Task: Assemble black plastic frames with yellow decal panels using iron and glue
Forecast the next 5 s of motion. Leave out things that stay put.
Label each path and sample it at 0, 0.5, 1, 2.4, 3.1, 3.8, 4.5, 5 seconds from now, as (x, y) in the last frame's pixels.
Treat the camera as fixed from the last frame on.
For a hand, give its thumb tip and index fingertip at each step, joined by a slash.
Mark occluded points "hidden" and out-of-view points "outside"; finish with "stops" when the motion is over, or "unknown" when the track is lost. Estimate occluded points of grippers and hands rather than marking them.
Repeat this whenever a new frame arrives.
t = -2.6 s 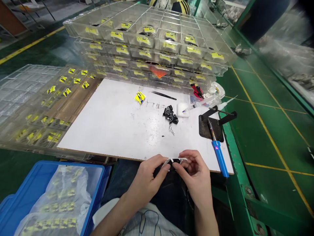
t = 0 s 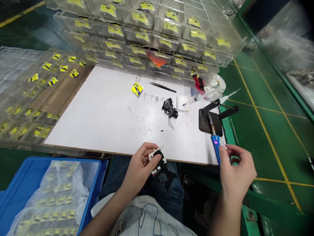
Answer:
black plastic frame with yellow and white panel: (161, 167) (156, 165) (157, 166) (158, 166) (158, 167) (158, 167) (157, 161) (159, 160)
blue-handled soldering iron: (216, 142) (209, 161) (200, 167) (198, 166) (201, 174) (200, 173) (198, 158) (182, 144)
left hand: (162, 154)/(159, 152) (158, 151)/(157, 150) (158, 153)/(158, 152) (159, 155)/(161, 153) (161, 155)/(162, 154) (161, 156)/(162, 155) (158, 150)/(154, 148) (163, 161)/(162, 151)
right hand: (219, 145)/(223, 145) (207, 167)/(210, 164) (199, 173)/(204, 167) (198, 171)/(199, 159) (204, 179)/(202, 166) (204, 179)/(202, 166) (190, 164)/(186, 163) (169, 148)/(174, 149)

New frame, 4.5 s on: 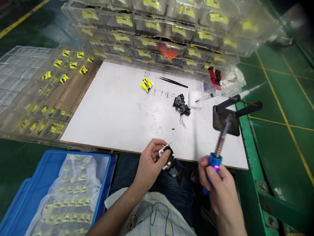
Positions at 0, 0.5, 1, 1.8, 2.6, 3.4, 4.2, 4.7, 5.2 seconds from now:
black plastic frame with yellow and white panel: (171, 161) (172, 160) (172, 158) (171, 158) (159, 145) stops
blue-handled soldering iron: (216, 160) (198, 145) (197, 142) (203, 148) (209, 160) (199, 175) (199, 175) (199, 174) (217, 173)
left hand: (171, 150)/(166, 147) (178, 162)/(174, 150) (175, 159)/(170, 151) (174, 160)/(169, 150) (160, 151)/(159, 141) (161, 152)/(163, 141) (162, 152)/(164, 142) (160, 153)/(163, 142) (159, 150)/(159, 141)
right hand: (206, 166)/(201, 164) (183, 148)/(188, 149) (188, 146)/(186, 146) (193, 150)/(190, 150) (203, 162)/(197, 164) (196, 181)/(197, 175) stops

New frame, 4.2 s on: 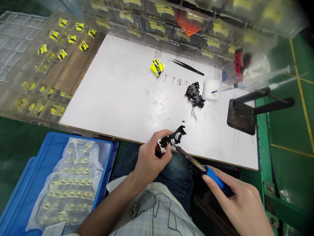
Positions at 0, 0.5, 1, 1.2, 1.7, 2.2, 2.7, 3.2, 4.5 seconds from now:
black plastic frame with yellow and white panel: (171, 138) (171, 138) (170, 139) (174, 143) (181, 150) (184, 153) (184, 156) (191, 159) (175, 143)
blue-handled soldering iron: (208, 172) (207, 171) (230, 173) (241, 174) (240, 179) (238, 180) (238, 178) (247, 161) (225, 164)
left hand: (170, 145)/(173, 134) (168, 146)/(172, 134) (168, 143)/(168, 133) (170, 146)/(172, 136) (177, 152)/(182, 144) (178, 154)/(186, 150) (181, 157)/(183, 146) (184, 155)/(194, 156) (181, 152)/(176, 149)

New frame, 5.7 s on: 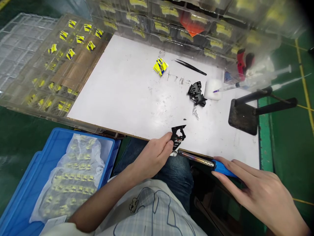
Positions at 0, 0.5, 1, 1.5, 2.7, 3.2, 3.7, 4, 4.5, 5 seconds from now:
black plastic frame with yellow and white panel: (177, 138) (177, 138) (175, 137) (173, 148) (177, 146) (161, 140) (167, 150) stops
blue-handled soldering iron: (215, 165) (215, 165) (265, 159) (248, 142) (247, 139) stops
clear glue syringe with purple needle: (242, 84) (242, 84) (242, 84) (242, 84) (242, 84) (244, 82) (239, 103) (234, 121) (218, 132) (216, 137)
left hand: (173, 139)/(174, 150) (173, 139)/(173, 150) (171, 138)/(172, 148) (173, 146)/(185, 156) (170, 145)/(169, 148) (162, 131)/(158, 132) (170, 139)/(172, 130) stops
right hand: (218, 173)/(216, 160) (217, 172)/(215, 160) (251, 167)/(252, 164) (241, 144)/(249, 141) (184, 145)/(186, 145) (233, 90)/(240, 90) unknown

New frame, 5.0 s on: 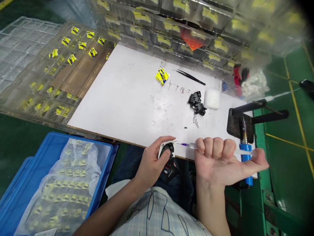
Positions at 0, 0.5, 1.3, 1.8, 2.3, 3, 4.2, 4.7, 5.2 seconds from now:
clear glue syringe with purple needle: (218, 148) (217, 148) (217, 149) (216, 151) (216, 152) (237, 96) (238, 101) stops
small white plastic piece: (196, 121) (196, 121) (196, 121) (196, 121) (196, 121) (196, 121) (195, 120) (204, 118) (188, 141)
right hand: (271, 151)/(227, 162) (266, 150)/(225, 161) (267, 151)/(225, 162) (263, 151)/(227, 163) (264, 153)/(226, 164) (290, 80)/(237, 96) (198, 124)/(194, 119) (206, 121)/(201, 116) (193, 146)/(187, 139)

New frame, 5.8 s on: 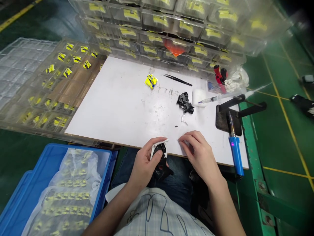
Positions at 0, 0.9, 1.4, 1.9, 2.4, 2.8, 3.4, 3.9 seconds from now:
black plastic frame with yellow and white panel: (161, 161) (163, 161) (165, 164) (166, 162) (165, 163) (165, 163) (164, 172) (163, 171)
small white plastic piece: (179, 142) (181, 142) (177, 150) (173, 148) (173, 148) (173, 149) (173, 154) (173, 153)
left hand: (163, 149)/(167, 140) (164, 151)/(168, 141) (166, 156)/(172, 144) (167, 156)/(174, 144) (166, 158)/(174, 147) (167, 157)/(174, 146) (168, 161)/(177, 149) (167, 159)/(175, 150)
right hand: (181, 142)/(178, 142) (183, 144)/(178, 141) (179, 146)/(180, 143) (173, 147)/(176, 145) (172, 149)/(177, 148) (173, 150)/(176, 149) (174, 155)/(176, 156) (173, 154)/(173, 153)

